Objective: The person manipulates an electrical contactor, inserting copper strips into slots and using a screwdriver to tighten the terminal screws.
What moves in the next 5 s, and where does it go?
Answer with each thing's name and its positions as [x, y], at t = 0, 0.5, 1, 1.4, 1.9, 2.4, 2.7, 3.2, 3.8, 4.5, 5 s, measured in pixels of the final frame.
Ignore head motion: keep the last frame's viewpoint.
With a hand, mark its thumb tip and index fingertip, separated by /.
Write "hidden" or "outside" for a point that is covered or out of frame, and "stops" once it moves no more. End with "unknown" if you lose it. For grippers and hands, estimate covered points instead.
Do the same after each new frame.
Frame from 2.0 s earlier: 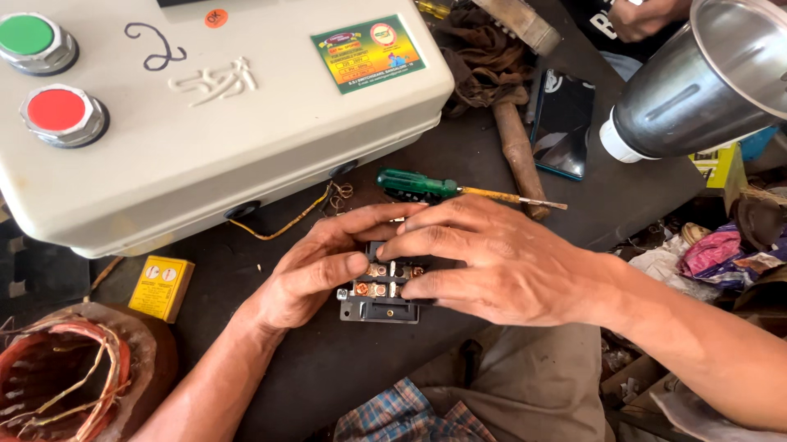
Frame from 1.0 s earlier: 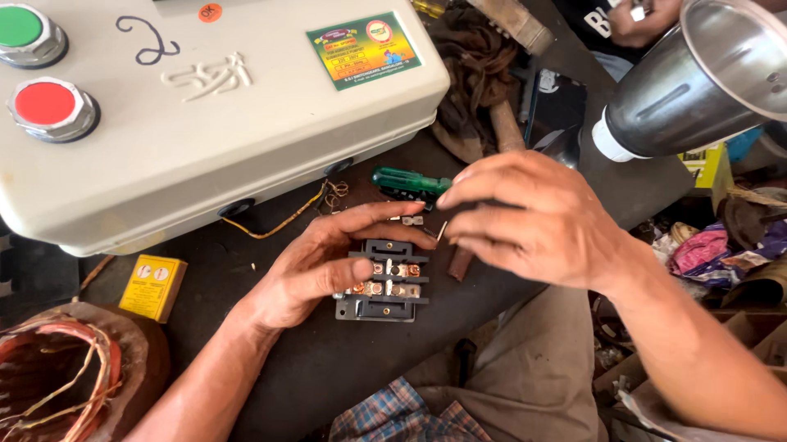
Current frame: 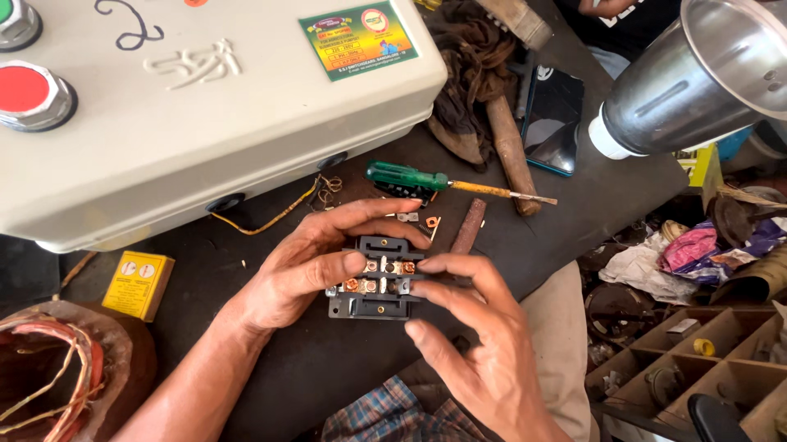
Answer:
small metal contact strip: [402, 286] [481, 255] [461, 249] [461, 250] [463, 251] [464, 252] [467, 241] [469, 254] [457, 260] stops
left hand: [358, 262]/[413, 203] [355, 267]/[410, 205] [441, 380]/[457, 357] [449, 358]/[472, 303] [446, 346]/[468, 292] [446, 349]/[466, 290] [446, 348]/[465, 290] stops
right hand: [413, 323]/[415, 289] [498, 258]/[497, 246] [480, 274]/[471, 255] [487, 272]/[469, 254] [474, 263]/[467, 247] [473, 255]/[466, 240] [474, 253]/[467, 237] [475, 259]/[466, 243] [472, 266]/[463, 252] stops

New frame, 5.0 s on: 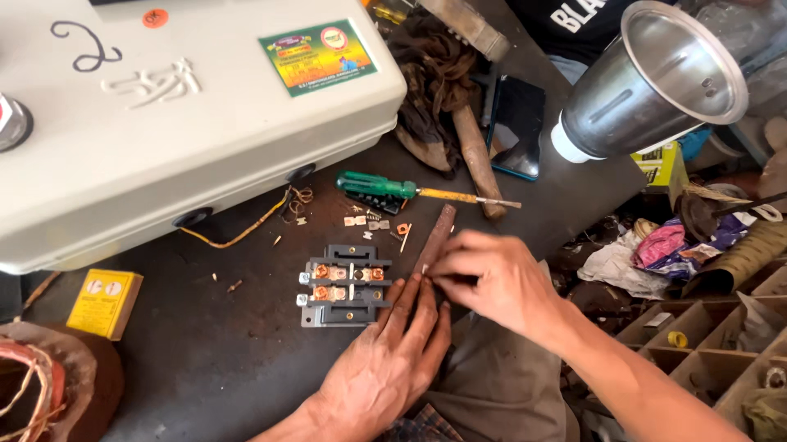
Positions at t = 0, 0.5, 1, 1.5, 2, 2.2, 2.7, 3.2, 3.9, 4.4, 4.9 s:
small metal contact strip: [425, 269] [433, 269] [434, 254] [429, 272] [436, 263] [433, 267] [436, 271] [438, 271] [434, 273] [434, 267] [438, 268]
right hand: [448, 278]/[440, 264] [451, 273]/[449, 263] [446, 269]/[442, 254] [444, 283]/[434, 267] [449, 271]/[443, 260] [459, 272]/[446, 267] [459, 268]/[444, 264] [458, 270]/[445, 265] [462, 276]/[444, 273] [463, 269]/[447, 266] [467, 267]/[450, 262]

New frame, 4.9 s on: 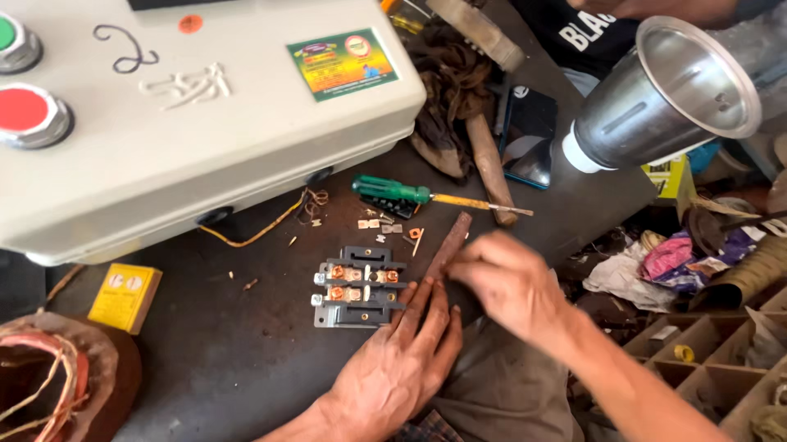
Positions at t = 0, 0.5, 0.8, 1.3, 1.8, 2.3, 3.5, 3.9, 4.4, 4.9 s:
small metal contact strip: [448, 266] [442, 274] [497, 253] [495, 268] [455, 273] [480, 256] [420, 291] [389, 297] stops
left hand: [436, 356]/[449, 304] [434, 354]/[446, 303] [430, 352]/[445, 303] [428, 356]/[447, 305] [425, 357]/[444, 305] [428, 355]/[449, 305] [439, 365]/[452, 313] [432, 376]/[447, 331] [431, 374]/[449, 330] [439, 365]/[453, 310]
right hand: [475, 266]/[459, 260] [466, 280]/[454, 270] [519, 255]/[504, 248] [512, 271]/[501, 260] [471, 282]/[465, 271] [497, 259]/[485, 245] [441, 296]/[434, 280] [411, 303]/[405, 288] [409, 303]/[421, 294] [440, 274]/[432, 259]

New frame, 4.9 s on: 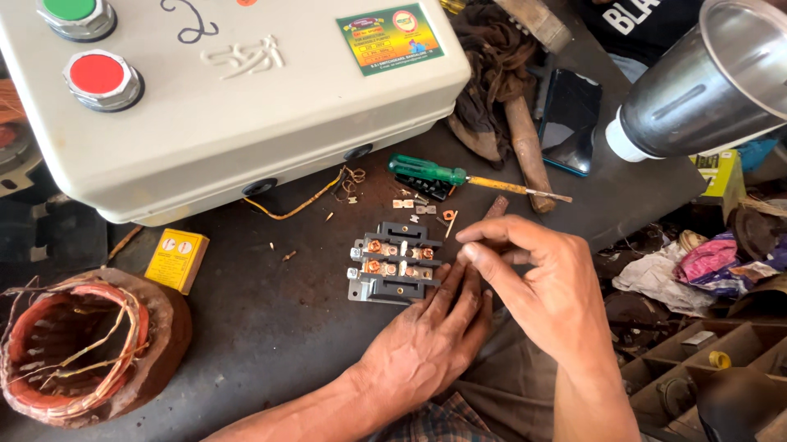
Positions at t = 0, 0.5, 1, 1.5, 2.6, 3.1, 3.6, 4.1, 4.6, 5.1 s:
square copper washer: [449, 215] [449, 215] [449, 215] [444, 213] [473, 222] [418, 252] [396, 229] [407, 233] [435, 262] [412, 291]
small terminal screw: hidden hidden [451, 188] hidden hidden [418, 239] [400, 224] [411, 229] hidden hidden
left hand: [464, 341]/[481, 288] [462, 341]/[481, 287] [461, 342]/[480, 289] [461, 345]/[480, 289] [416, 286]/[412, 224] [406, 261]/[412, 186] [390, 232]/[384, 161] [396, 234]/[389, 162] [370, 200]/[375, 167] [377, 210]/[389, 187]
right hand: [471, 249]/[465, 234] [524, 211]/[521, 198] [458, 193]/[460, 177] [452, 221]/[448, 206] [478, 230]/[487, 220] [417, 248]/[432, 246] [404, 239]/[414, 225] [409, 237]/[402, 208] [454, 269]/[442, 255] [454, 311]/[429, 292]

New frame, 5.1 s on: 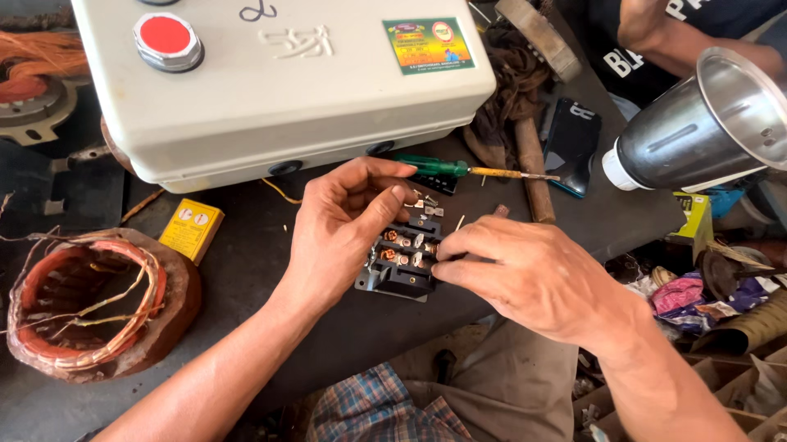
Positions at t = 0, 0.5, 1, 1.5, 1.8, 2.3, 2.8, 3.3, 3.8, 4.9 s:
green-handled screwdriver: [466, 169] [466, 169] [466, 169] [466, 169] [466, 169] [517, 142] [583, 224] [560, 240] [528, 234] [531, 208]
left hand: [400, 194]/[412, 175] [405, 198]/[416, 180] [405, 197]/[417, 181] [419, 220]/[430, 185] [429, 231]/[445, 189] [423, 235]/[445, 182] [423, 239]/[448, 189] stops
right hand: [465, 290]/[444, 271] [451, 279]/[387, 252] [468, 275]/[392, 246] [458, 275]/[441, 260] [482, 210]/[472, 190] [531, 158]/[527, 145] [535, 239]/[566, 188] [515, 253]/[538, 200] [486, 255]/[499, 218] [472, 241]/[504, 201]

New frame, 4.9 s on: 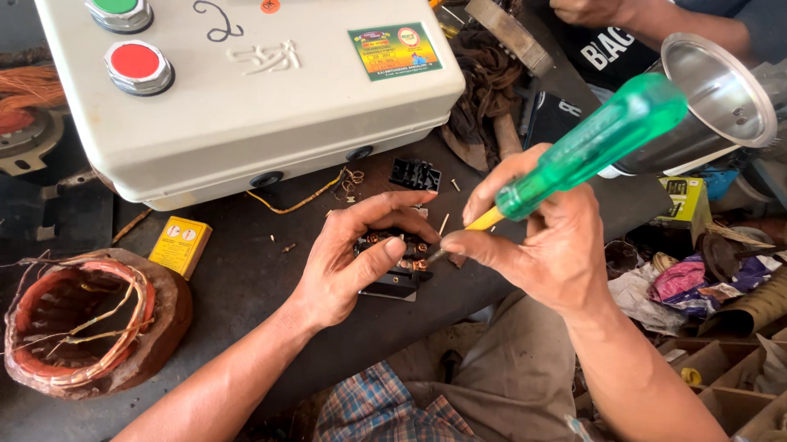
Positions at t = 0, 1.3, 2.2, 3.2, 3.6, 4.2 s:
black electrical contactor: [396, 264] [405, 259] [405, 259] [399, 281] [391, 286] [385, 281]
green-handled screwdriver: [504, 207] [580, 165] [555, 230] [497, 197] stops
left hand: [405, 247]/[431, 194] [429, 309]/[431, 176] [426, 307]/[344, 184] [406, 307]/[353, 199] [405, 314]/[342, 204] [402, 313]/[339, 199]
right hand: [451, 244]/[480, 202] [520, 193]/[524, 189] [529, 221]/[531, 210] [436, 322]/[433, 293] [434, 326]/[437, 303] [427, 317]/[433, 300]

